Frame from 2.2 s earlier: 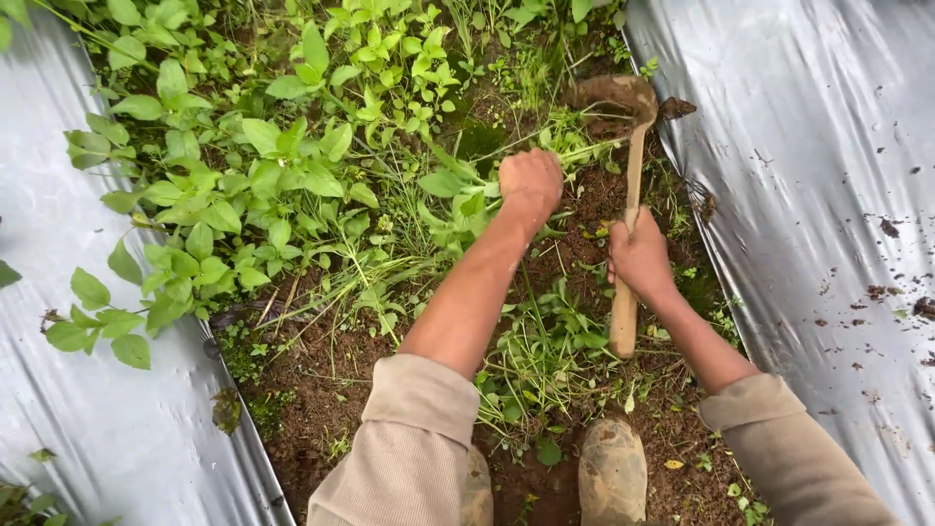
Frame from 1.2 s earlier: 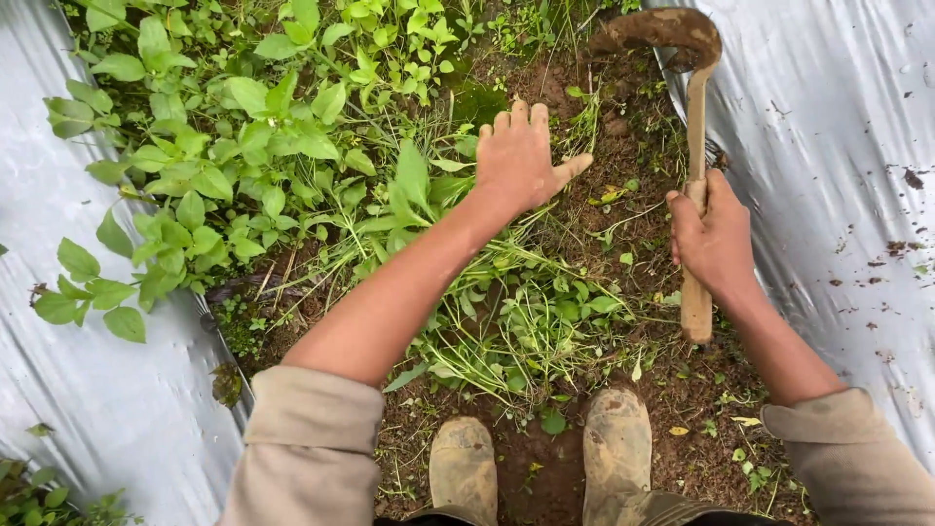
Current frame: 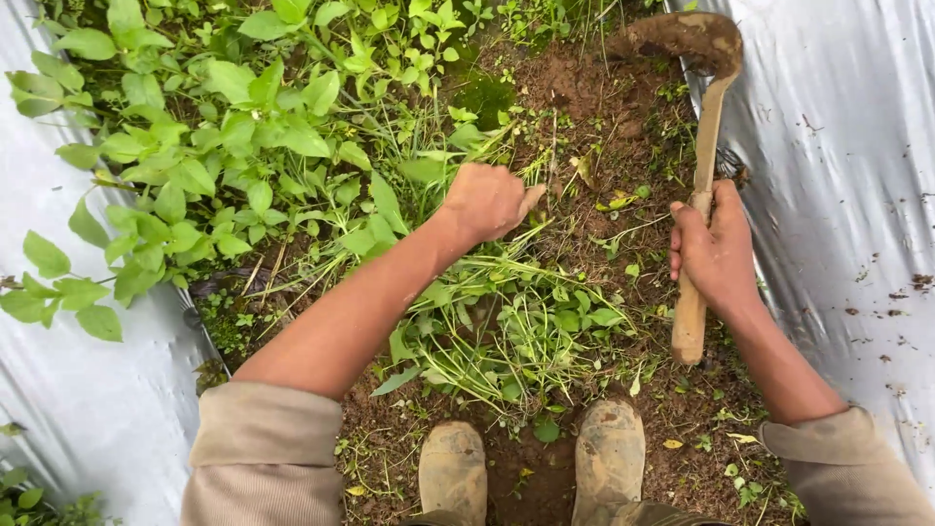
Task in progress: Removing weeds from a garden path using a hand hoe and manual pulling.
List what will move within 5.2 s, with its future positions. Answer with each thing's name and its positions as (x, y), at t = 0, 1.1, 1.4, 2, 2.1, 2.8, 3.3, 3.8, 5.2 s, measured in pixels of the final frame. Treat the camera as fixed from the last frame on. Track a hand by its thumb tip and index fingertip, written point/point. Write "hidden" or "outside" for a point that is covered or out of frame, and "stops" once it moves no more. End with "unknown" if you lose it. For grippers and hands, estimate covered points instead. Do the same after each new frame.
wooden-handled curved hand hoe: (704, 164) (597, 236) (674, 179) (622, 223) (596, 263) (662, 202) (641, 226) (592, 269) (640, 221)
left hand: (537, 189)/(491, 216) (497, 171)/(479, 181) (488, 176)/(485, 180) (491, 185)/(475, 198) (490, 186)/(475, 199) (489, 196)/(473, 207) (477, 213)/(462, 230) (472, 224)/(459, 240) (513, 170)/(500, 137)
right hand: (679, 206)/(682, 202) (578, 271)/(571, 274) (630, 218)/(624, 216) (593, 268)/(588, 271) (586, 290)/(581, 296) (621, 245)/(614, 243) (607, 264)/(599, 265) (586, 300)/(585, 296) (624, 257)/(624, 274)

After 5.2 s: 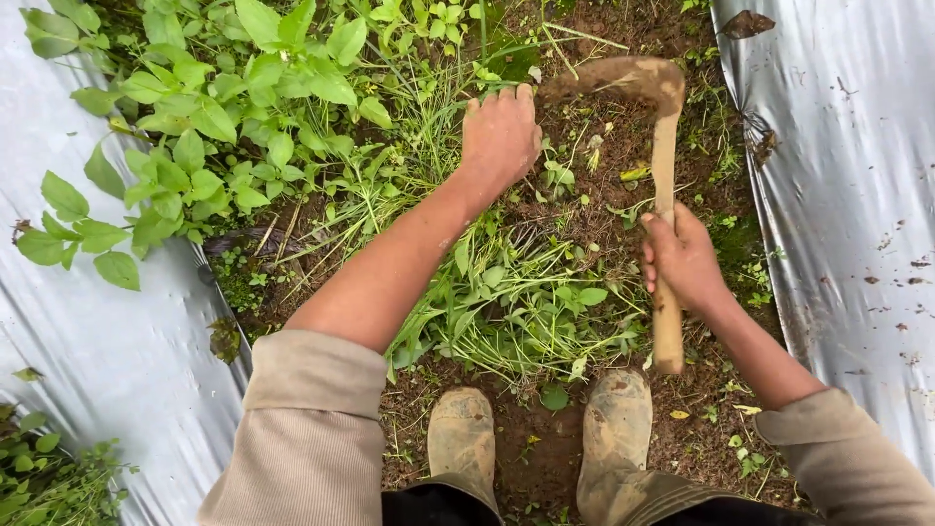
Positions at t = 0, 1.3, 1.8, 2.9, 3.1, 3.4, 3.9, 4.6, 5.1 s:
wooden-handled curved hand hoe: (663, 178) (688, 165) (621, 245) (573, 166) (577, 151) (584, 137) (571, 136) (599, 121) (576, 139)
bunch of thin grassy weeds: (431, 146) (431, 146) (431, 146) (390, 192) (387, 191) (389, 195) (386, 207) (381, 227) (378, 235)
left hand: (534, 127)/(522, 92) (537, 204)/(536, 171) (532, 188)/(534, 149) (425, 169)/(417, 188) (425, 166)/(422, 188) (425, 173)/(424, 190) (430, 191)/(427, 205) (404, 211)/(389, 192) (416, 220)/(413, 235)
right hand: (644, 215)/(644, 232) (665, 198)/(655, 198) (612, 274)/(606, 272) (559, 207)/(555, 210) (551, 192)/(543, 193) (559, 171)/(554, 170) (547, 169)/(541, 171) (574, 141)/(571, 149) (551, 171)/(549, 172)

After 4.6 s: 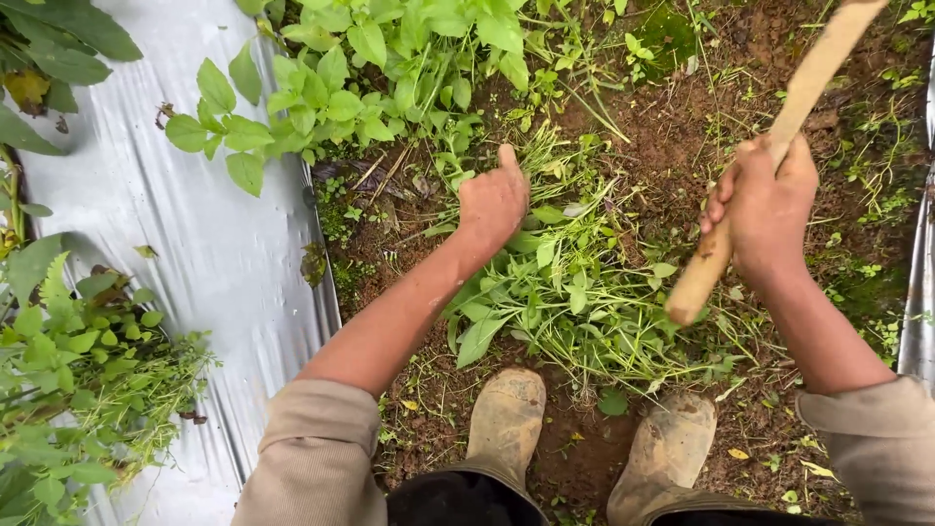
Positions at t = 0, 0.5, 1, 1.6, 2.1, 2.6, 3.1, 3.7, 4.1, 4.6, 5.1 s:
wooden-handled curved hand hoe: (786, 129) (742, 143) (725, 148) (645, 226) (670, 219) (705, 201) (660, 264) (751, 221) (771, 198) (809, 199) (739, 232)
pile of pulled green weeds: (570, 295) (570, 295) (570, 295) (570, 295) (570, 295) (570, 295) (570, 295) (586, 315) (586, 324) stops
bunch of thin grassy weeds: (511, 190) (510, 197) (510, 198) (516, 208) (524, 217) (523, 224) (530, 229) (521, 288) hidden hidden hidden
left hand: (513, 179)/(501, 156) (524, 191)/(513, 205) (525, 196)/(520, 211) (523, 204)/(528, 220) (525, 217)/(536, 221) (511, 241)/(554, 222) (525, 241)/(557, 216) (530, 306)/(535, 302) (632, 202)/(576, 185) (568, 228)/(568, 240) (548, 235)/(557, 241)
right hand: (744, 145)/(741, 152) (700, 172)/(698, 172) (683, 191)/(675, 191) (655, 267)/(646, 258) (673, 257)/(665, 264) (690, 239)/(688, 249) (656, 298)/(660, 309) (789, 307)/(799, 322) (736, 249)/(741, 252) (756, 234)/(753, 237) (718, 277)/(713, 280)

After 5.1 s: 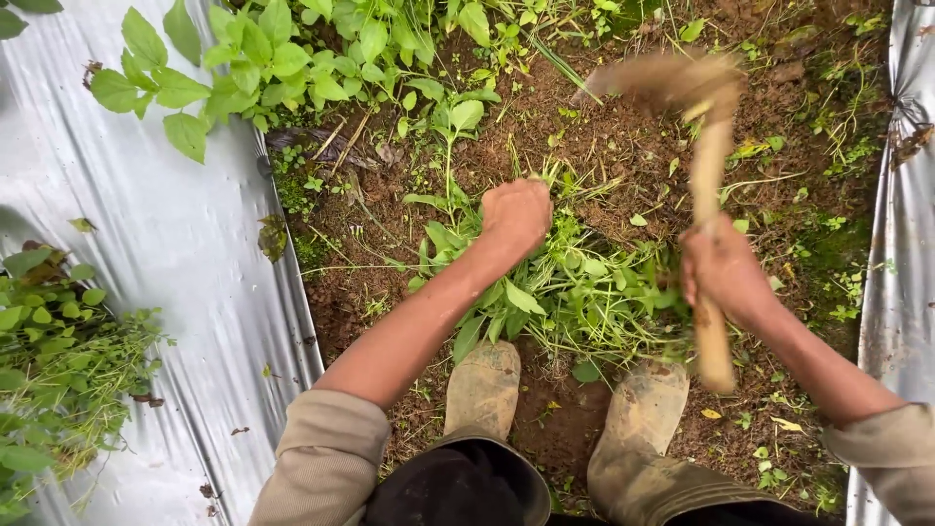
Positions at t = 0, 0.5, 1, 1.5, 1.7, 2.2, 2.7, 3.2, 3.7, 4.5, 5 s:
wooden-handled curved hand hoe: (706, 190) (652, 237) (655, 243) (654, 263) (665, 270) (704, 197) (687, 158) (668, 139) (629, 243) (656, 242) (780, 125)
pile of pulled green weeds: (567, 295) (567, 295) (567, 295) (567, 295) (567, 295) (567, 295) (567, 295) (567, 295) (547, 294) (558, 298) (578, 314)
left hand: (517, 204)/(527, 210) (550, 198)/(542, 205) (545, 211)/(546, 219) (559, 224)/(544, 213) (506, 225)/(527, 205) (499, 157)/(501, 155) (487, 127)/(500, 148) (530, 162)/(510, 140) (496, 143)/(459, 103) (522, 187)/(500, 149) (598, 310)/(592, 263)
right hand: (686, 237)/(681, 241) (655, 277)/(644, 282) (659, 283)/(649, 285) (656, 300)/(656, 312) (668, 308)/(681, 268) (741, 248)/(754, 258) (680, 211)/(684, 217) (657, 185)/(664, 192) (641, 273)/(638, 278) (672, 275)/(672, 281) (757, 169)/(763, 173)

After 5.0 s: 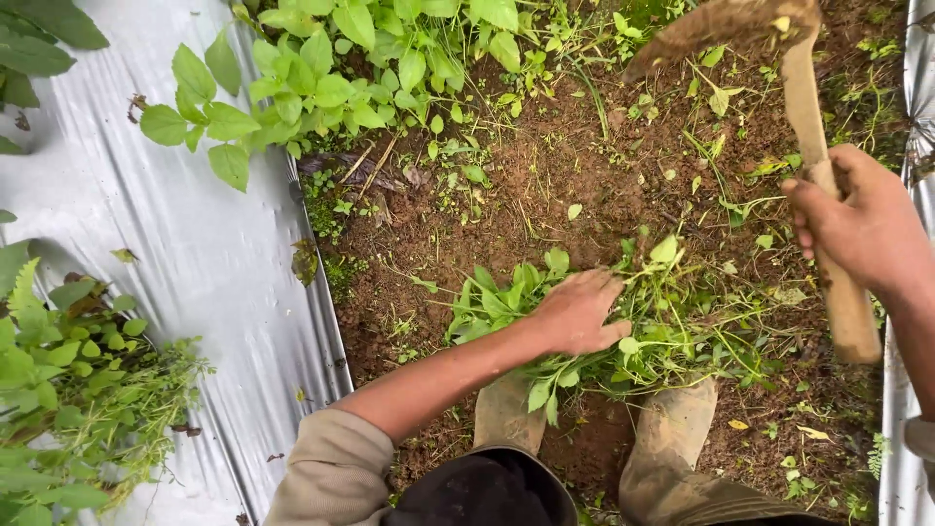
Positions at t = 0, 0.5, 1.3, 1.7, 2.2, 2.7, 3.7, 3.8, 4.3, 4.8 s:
wooden-handled curved hand hoe: (812, 146) (663, 180) (763, 104) (766, 88) (764, 161) (751, 213) (916, 157) (901, 157) (727, 133) (740, 128)
pile of pulled green weeds: (606, 329) (575, 324) stops
small grass tuft: hidden hidden hidden hidden hidden hidden (574, 139) (574, 139) (547, 139) (519, 139)
left hand: (634, 326)/(623, 279) (574, 128)/(604, 61) (542, 78)/(555, 93) (551, 91)/(554, 111) (562, 173)/(549, 186) (615, 151)/(603, 106) (658, 235)/(645, 239) (643, 233)/(621, 238) (551, 187)/(540, 188) (517, 153)/(517, 163)
right hand: (791, 188)/(797, 192) (653, 211)/(649, 219) (710, 146)/(711, 144) (716, 130)/(714, 125) (754, 200)/(746, 203) (734, 246)/(737, 255) (862, 203)/(884, 203) (851, 201)/(869, 199) (708, 165)/(698, 164) (710, 174)/(700, 161)

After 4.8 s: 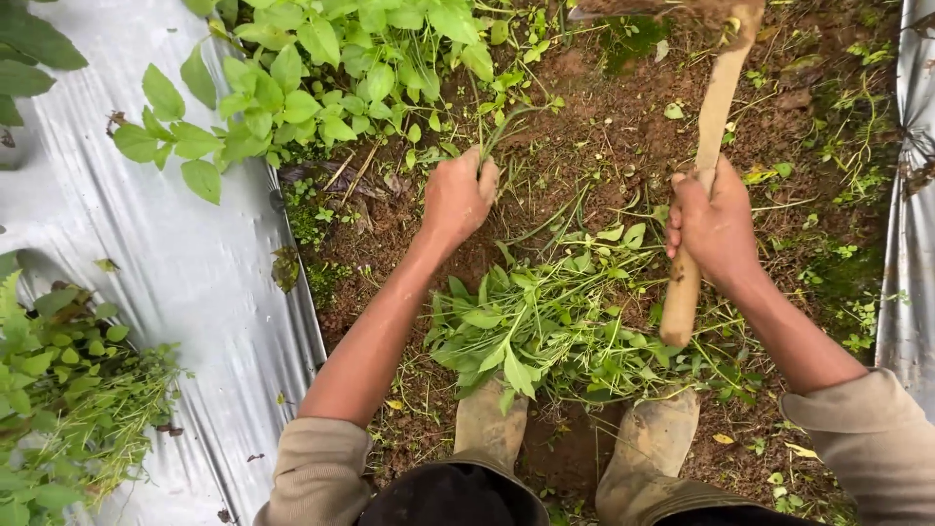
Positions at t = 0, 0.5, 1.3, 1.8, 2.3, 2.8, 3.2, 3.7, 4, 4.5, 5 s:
wooden-handled curved hand hoe: (710, 139) (657, 189) (677, 327) (850, 180) (876, 37) outside outside (705, 11) outside (677, 50) (712, 19)
pile of pulled green weeds: (548, 329) (548, 329) (562, 333) (563, 348) (553, 319) stops
left hand: (485, 163)/(488, 173) (492, 177)/(476, 170) (564, 211)/(556, 189) (609, 311)/(608, 288) (590, 158)/(586, 122) (623, 19)/outside outside (547, 3)/(547, 9) (545, 12)/(535, 26) (545, 8)/(542, 42) (510, 30)/(512, 67)
right hand: (679, 187)/(670, 173) (649, 230)/(644, 240) (681, 359)/(666, 352) (826, 248)/(847, 224) (830, 53)/(844, 42) (726, 38)/(731, 46) (715, 20)/(718, 18) (686, 69)/(682, 67) (694, 45)/(698, 37) (657, 107)/(655, 104) (674, 80)/(674, 76)

